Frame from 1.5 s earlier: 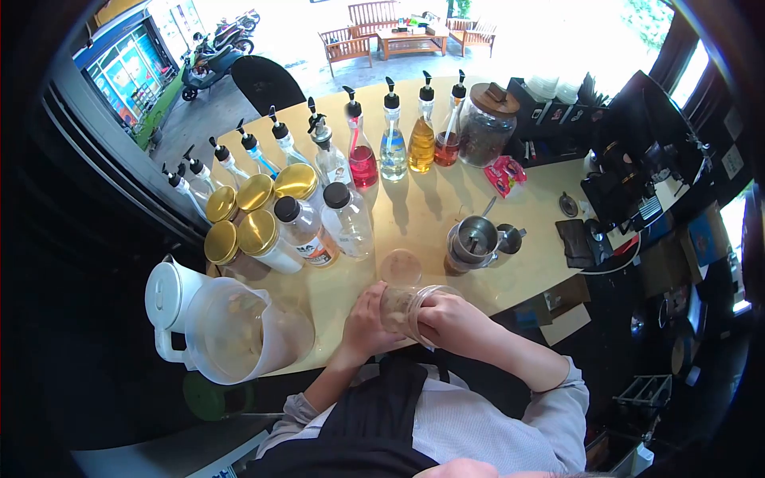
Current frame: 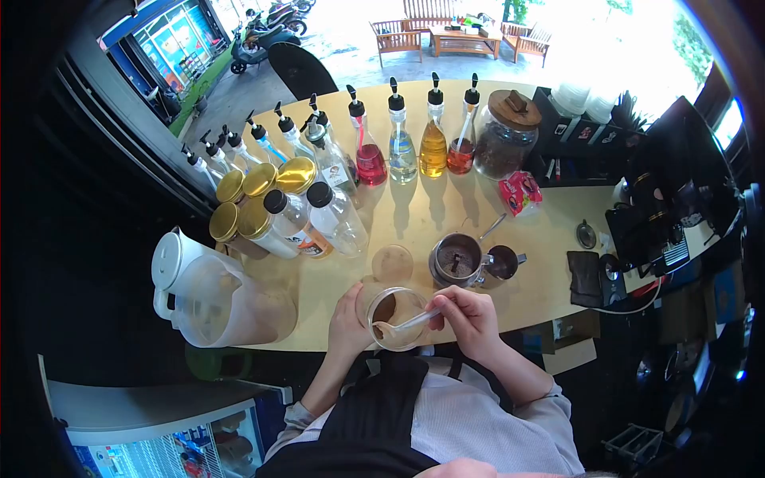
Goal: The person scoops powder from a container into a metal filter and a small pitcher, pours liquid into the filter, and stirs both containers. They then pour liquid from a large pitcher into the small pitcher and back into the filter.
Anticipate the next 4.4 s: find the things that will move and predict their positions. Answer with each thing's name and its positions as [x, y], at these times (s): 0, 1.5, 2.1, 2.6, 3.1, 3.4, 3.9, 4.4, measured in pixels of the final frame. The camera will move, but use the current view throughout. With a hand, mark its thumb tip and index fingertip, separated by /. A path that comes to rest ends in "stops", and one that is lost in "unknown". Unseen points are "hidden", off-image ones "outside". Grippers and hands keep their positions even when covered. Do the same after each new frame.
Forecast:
clear plastic powder container: [390, 314] [400, 299] [403, 293] [402, 285] [403, 280] stops
white plastic spoon: [406, 324] [453, 272] [456, 261] [454, 249] [455, 241] [455, 241] [453, 239] [455, 234]
left hand: [384, 315]/[362, 284] [405, 323]/[371, 286] [409, 318]/[374, 282] [412, 312]/[376, 277] [415, 306]/[382, 273] stops
right hand: [437, 296]/[429, 306] [505, 240]/[492, 250] [506, 228]/[494, 237] [504, 215]/[492, 224] [503, 205]/[491, 213] [502, 203]/[490, 212] [497, 200]/[486, 210] [499, 198]/[487, 208]

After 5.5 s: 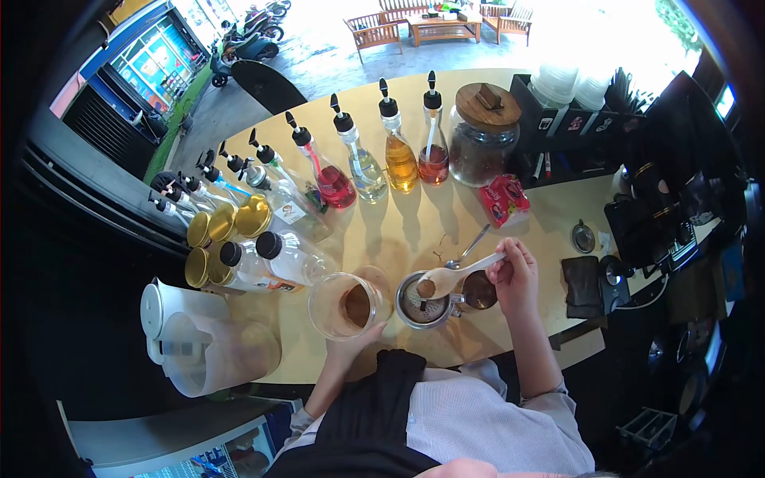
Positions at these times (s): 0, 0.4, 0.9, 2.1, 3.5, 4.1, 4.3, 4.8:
white plastic spoon: [461, 272] [463, 281] [459, 282] [461, 272] [452, 265] [448, 268] [446, 268] [453, 271]
right hand: [511, 237]/[498, 245] [510, 244]/[500, 252] [508, 242]/[498, 251] [506, 231]/[497, 239] [501, 224]/[490, 233] [499, 228]/[487, 236] [496, 228]/[485, 236] [502, 226]/[491, 235]

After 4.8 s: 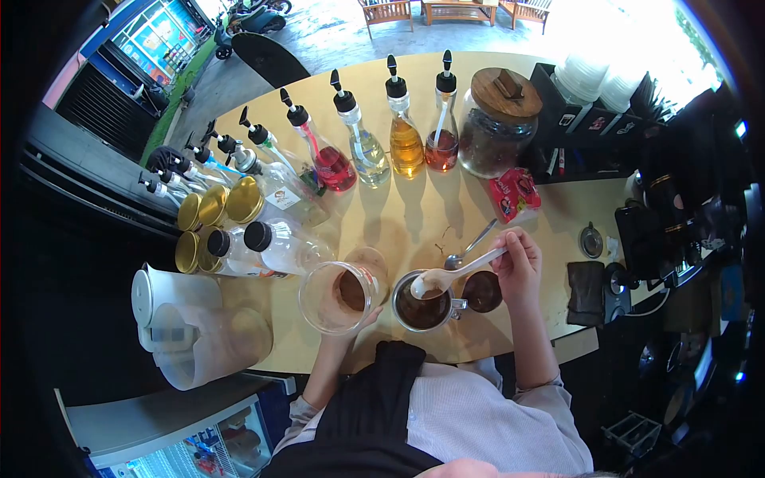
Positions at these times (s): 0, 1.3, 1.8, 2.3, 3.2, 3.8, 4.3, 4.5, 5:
clear plastic powder container: [342, 295] [326, 315] [323, 321] [319, 329] [304, 353] [307, 355] [296, 358] [307, 353] [302, 358]
white plastic spoon: [457, 274] [446, 270] [456, 283] [306, 386] [315, 352] hidden hidden hidden hidden
round translucent plastic lid: [366, 268] [366, 268] [366, 268] [366, 268] [364, 273] [265, 373] [269, 369] [265, 372] [258, 380]
left hand: [376, 305]/[342, 266] [367, 325]/[331, 289] [361, 334]/[329, 301] [347, 351]/[319, 313] [324, 370]/[310, 332] [324, 373]/[313, 326] [318, 373]/[308, 332] [327, 366]/[315, 328] [327, 371]/[312, 331]
right hand: [514, 229]/[501, 239] [505, 238]/[491, 245] [520, 270]/[505, 273] [335, 396]/[342, 389] [346, 278]/[351, 250] [261, 396]/[237, 362] [258, 377]/[244, 349] [261, 380]/[244, 349] [269, 391]/[249, 359]

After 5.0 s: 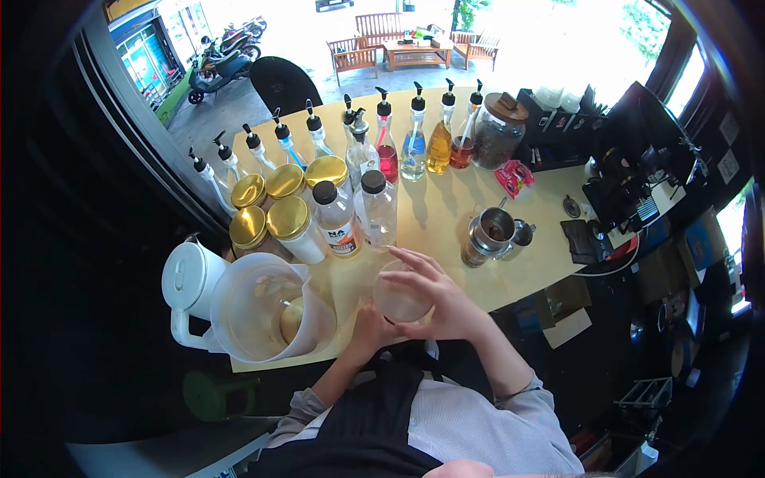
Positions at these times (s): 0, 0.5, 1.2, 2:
clear plastic powder container: [400, 304] [405, 304] [430, 251] [416, 186]
round translucent plastic lid: [404, 290] [408, 292] [431, 236] [416, 165]
left hand: [415, 323]/[396, 286] [417, 324]/[403, 294] [417, 303]/[391, 269] [423, 293]/[409, 267]
right hand: [401, 316]/[394, 269] [398, 315]/[430, 273] [406, 273]/[455, 247] [414, 248]/[436, 221]

